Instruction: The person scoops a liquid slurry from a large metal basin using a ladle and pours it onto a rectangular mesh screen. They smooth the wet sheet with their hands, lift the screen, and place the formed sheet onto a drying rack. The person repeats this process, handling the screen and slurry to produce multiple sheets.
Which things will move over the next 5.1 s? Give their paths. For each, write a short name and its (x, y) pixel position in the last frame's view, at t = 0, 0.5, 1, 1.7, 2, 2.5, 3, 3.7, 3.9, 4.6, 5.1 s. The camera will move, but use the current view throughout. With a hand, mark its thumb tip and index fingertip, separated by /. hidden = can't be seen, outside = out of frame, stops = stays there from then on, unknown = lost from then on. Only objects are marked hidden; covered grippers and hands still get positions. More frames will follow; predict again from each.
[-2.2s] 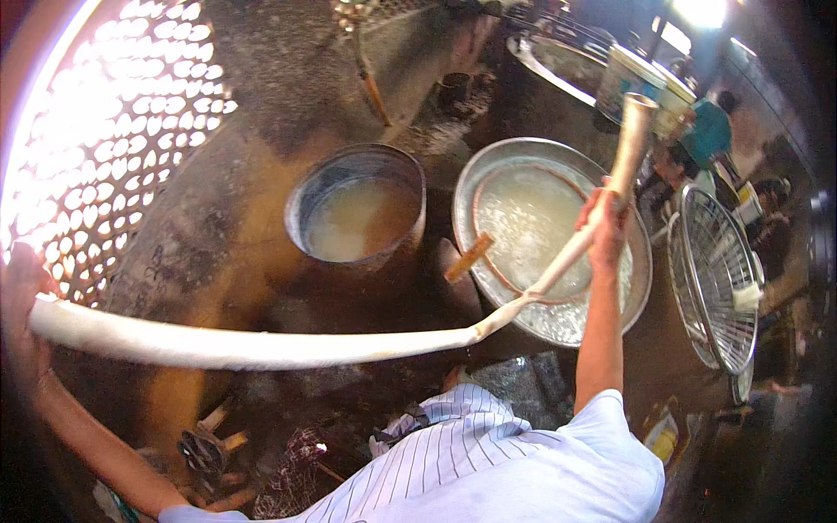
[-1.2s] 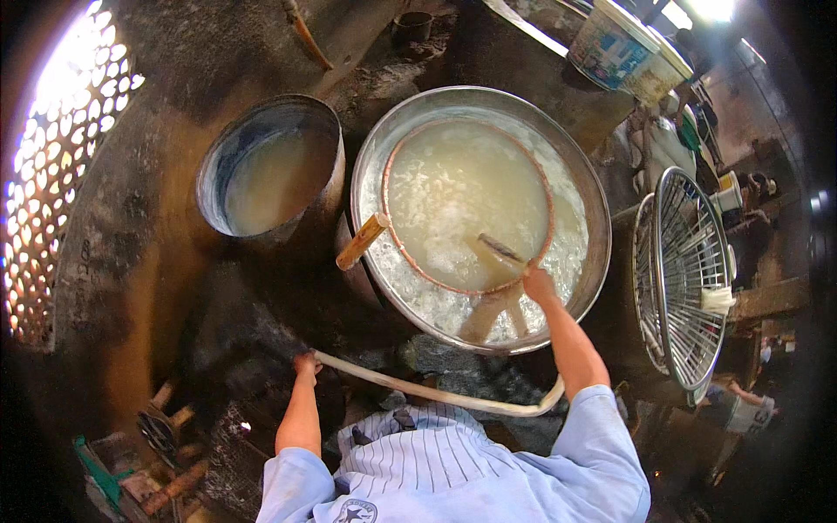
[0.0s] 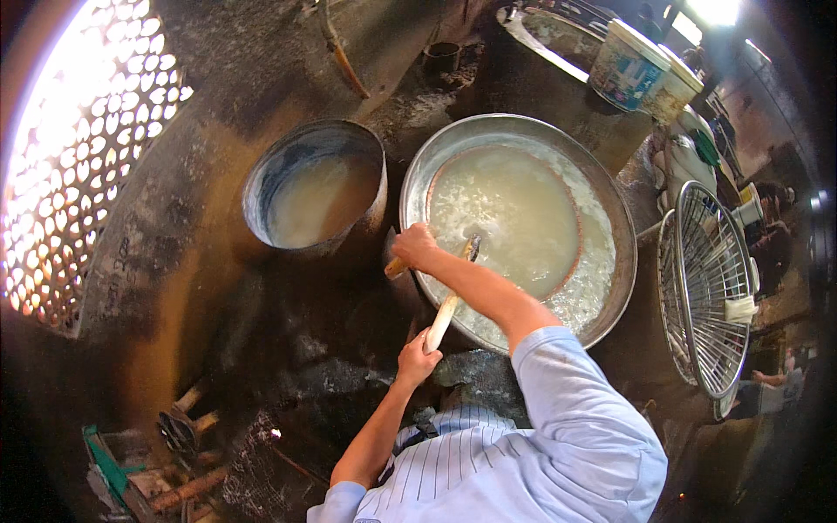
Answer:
bent white hose: (438, 324) (431, 320) (425, 317) (440, 326) (434, 348) (459, 369) (475, 367) (412, 311) (413, 264) (393, 230) (372, 209)
metal scoop with wooden handle: (395, 261) (609, 262) (614, 327) (607, 334) (607, 334) (607, 334) (607, 334) (607, 334) (607, 334) (607, 334) hidden
left hand: (439, 353)/(430, 326) (428, 346)/(425, 322) (425, 344)/(423, 322) (439, 351)/(435, 326) (396, 342)/(402, 336) (402, 358)/(409, 356) (382, 352)/(388, 352) (344, 230)/(349, 230) (350, 220)/(356, 220) (311, 317)/(310, 314) (351, 459)/(355, 459)
right hand: (410, 255)/(408, 251) (576, 321)/(578, 324) (607, 330)/(601, 330) (484, 263)/(497, 260) (488, 261)/(491, 260) (503, 261)/(498, 264) (501, 248)/(500, 256) (489, 231)/(485, 236) (488, 216)/(486, 221) (468, 204)/(474, 209) (402, 203)/(402, 196)

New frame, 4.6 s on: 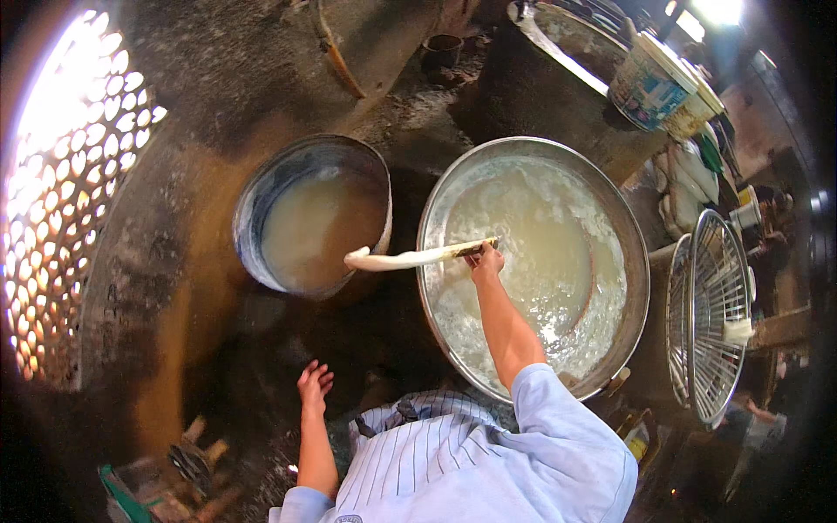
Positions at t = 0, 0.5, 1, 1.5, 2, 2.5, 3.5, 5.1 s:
bent white hose: (399, 260) (379, 251) (404, 229) (404, 229) hidden hidden hidden hidden
crumpled brown plaid cloth: (270, 499) (270, 499) (270, 499) (270, 516) (316, 520) (323, 501) (282, 515) outside
left hand: (320, 369)/(318, 362) (367, 488)/(371, 488) (311, 479)/(316, 476) (279, 473)/(280, 470) (393, 518)/(403, 520) (361, 488)/(362, 479) (255, 510)/(253, 514) outside
right hand: (483, 241)/(489, 245) (418, 263)/(418, 253) (331, 452)/(327, 449) (300, 463)/(300, 460) (309, 487)/(315, 482) (312, 461)/(309, 445) (284, 466)/(293, 459) outside

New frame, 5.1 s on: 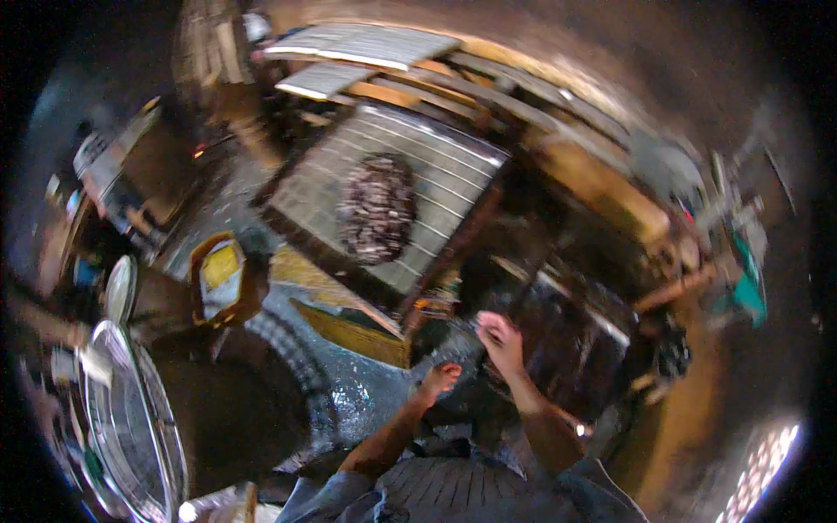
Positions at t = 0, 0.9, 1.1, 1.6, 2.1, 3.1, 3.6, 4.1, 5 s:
dark wooden board with two battens: (565, 343) (568, 343) (554, 314) (404, 203) (377, 195) (447, 194) stops
yellow woven mat: hidden hidden hidden (557, 349) (557, 349) (557, 349) (557, 349) (557, 349) (432, 168)
brown plaid wrapping cloth: hidden hidden hidden (586, 331) (586, 331) (571, 309) (580, 343) (570, 345) (592, 349)
left hand: (458, 371)/(461, 367) (495, 341)/(482, 343) (472, 318)/(459, 309) (302, 278)/(304, 280) (306, 307)/(307, 309) (510, 352)/(506, 348) (509, 358)/(500, 337) (481, 354)/(484, 337) (319, 195)/(309, 183)
right hand: (486, 332)/(490, 319) (600, 433)/(598, 434) (582, 414)/(583, 413) (532, 247)/(541, 241) (512, 315)/(509, 311) (548, 299)/(554, 290) (575, 367)/(584, 341) (628, 402)/(630, 398) (569, 287)/(573, 261)

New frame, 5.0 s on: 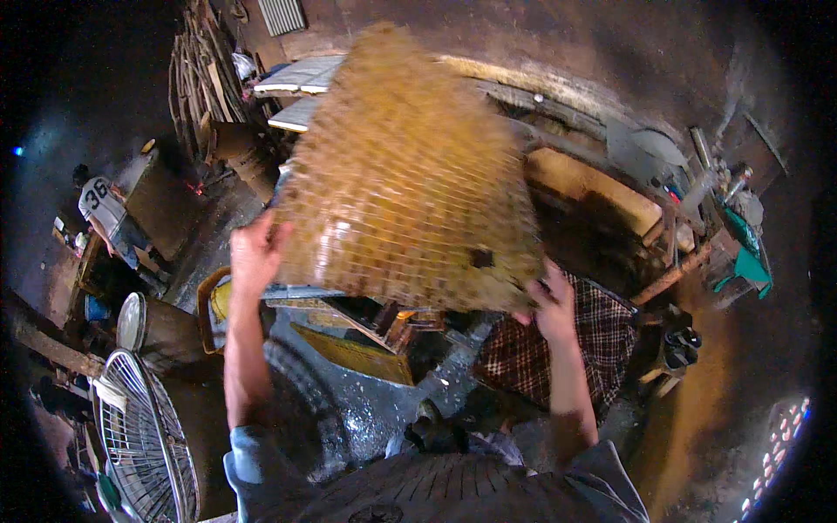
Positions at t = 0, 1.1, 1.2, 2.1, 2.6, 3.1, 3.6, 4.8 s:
yellow woven mat: (399, 190) (373, 212) stops
brown plaid wrapping cloth: (569, 343) (548, 352) (551, 352) (571, 330) (567, 341) (549, 374) (516, 426) (566, 340)
left hand: (295, 225)/(286, 215) (488, 346)/(494, 332) (486, 337)/(491, 326) (539, 246)/(538, 240) (524, 275)/(529, 269) (494, 362)/(496, 358) (429, 427)/(422, 426) (483, 274)/(476, 279)
right hand: (538, 284)/(540, 259) (598, 403)/(604, 395) (602, 399)/(607, 389) (651, 301)/(655, 297) (629, 339)/(631, 334) (595, 422)/(600, 404) (557, 494)/(560, 491) (606, 405)/(599, 411)

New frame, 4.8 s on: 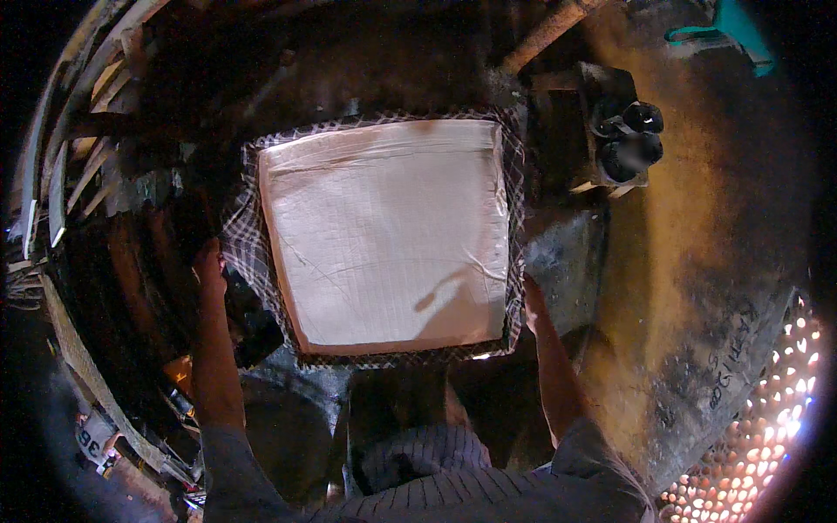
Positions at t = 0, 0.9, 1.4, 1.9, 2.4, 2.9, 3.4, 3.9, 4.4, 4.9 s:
brown plaid wrapping cloth: (386, 242) (362, 264) (347, 130) stops
orange-yellow board with dark battened back: hidden hidden hidden (267, 398) (308, 494) outside (422, 322) (397, 249) (402, 244) (394, 236)
left hand: (224, 241)/(227, 245) (317, 345)/(316, 341) (265, 382)/(264, 380) (275, 409)/(273, 406) (193, 484)/(196, 459) (200, 497)/(198, 459) (302, 352)/(298, 337) (297, 288)/(297, 285) (285, 286)/(280, 287) (319, 251)/(296, 232)
right hand: (522, 273)/(517, 272) (521, 346)/(529, 334) (485, 440)/(497, 427) (441, 445)/(446, 432) (502, 478)/(490, 457) (640, 484)/(642, 454) (570, 336)/(569, 318) (531, 271)/(526, 269) (515, 265)/(516, 265) (481, 235)/(492, 209)

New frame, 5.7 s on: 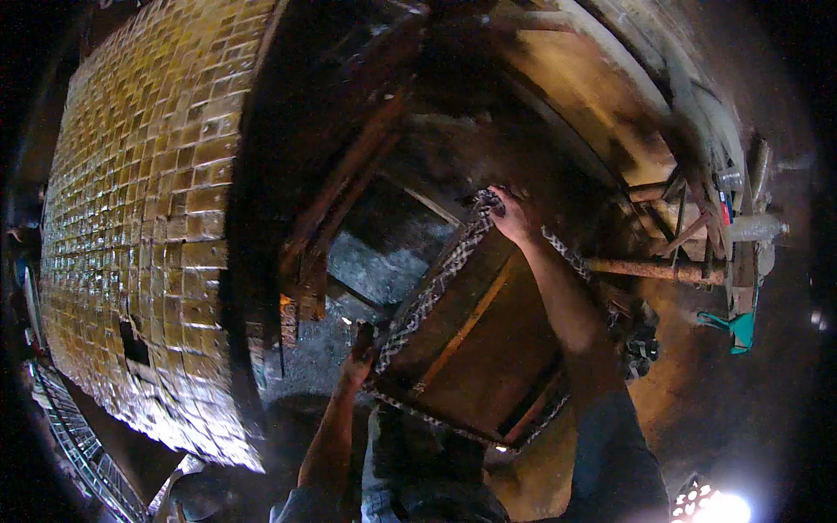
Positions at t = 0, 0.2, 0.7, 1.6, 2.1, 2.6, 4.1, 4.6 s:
brown plaid wrapping cloth: (438, 285) (434, 291) (431, 294) (445, 290) (489, 336) (507, 344) (388, 400) (364, 407)
orange-yellow board with dark battened back: (487, 333) (487, 333) (487, 333) (492, 331) (523, 372) (526, 366) hidden (489, 439)
black wooden board with drain holes: hidden hidden hidden (391, 228) (443, 271) (423, 295) (455, 329) (455, 329)
left hand: (370, 352)/(366, 344) (374, 367)/(371, 358) (358, 355)/(360, 354) (410, 283)/(385, 283) (454, 331)/(432, 323) (549, 428)/(554, 402) (326, 401)/(327, 393) (415, 447)/(414, 435)
right hand: (493, 206)/(496, 185) (480, 202)/(481, 188) (477, 195)/(480, 192) (511, 409)/(508, 404) (533, 436)/(529, 429) (551, 416)/(538, 410) (417, 437)/(414, 421) (428, 451)/(429, 440)

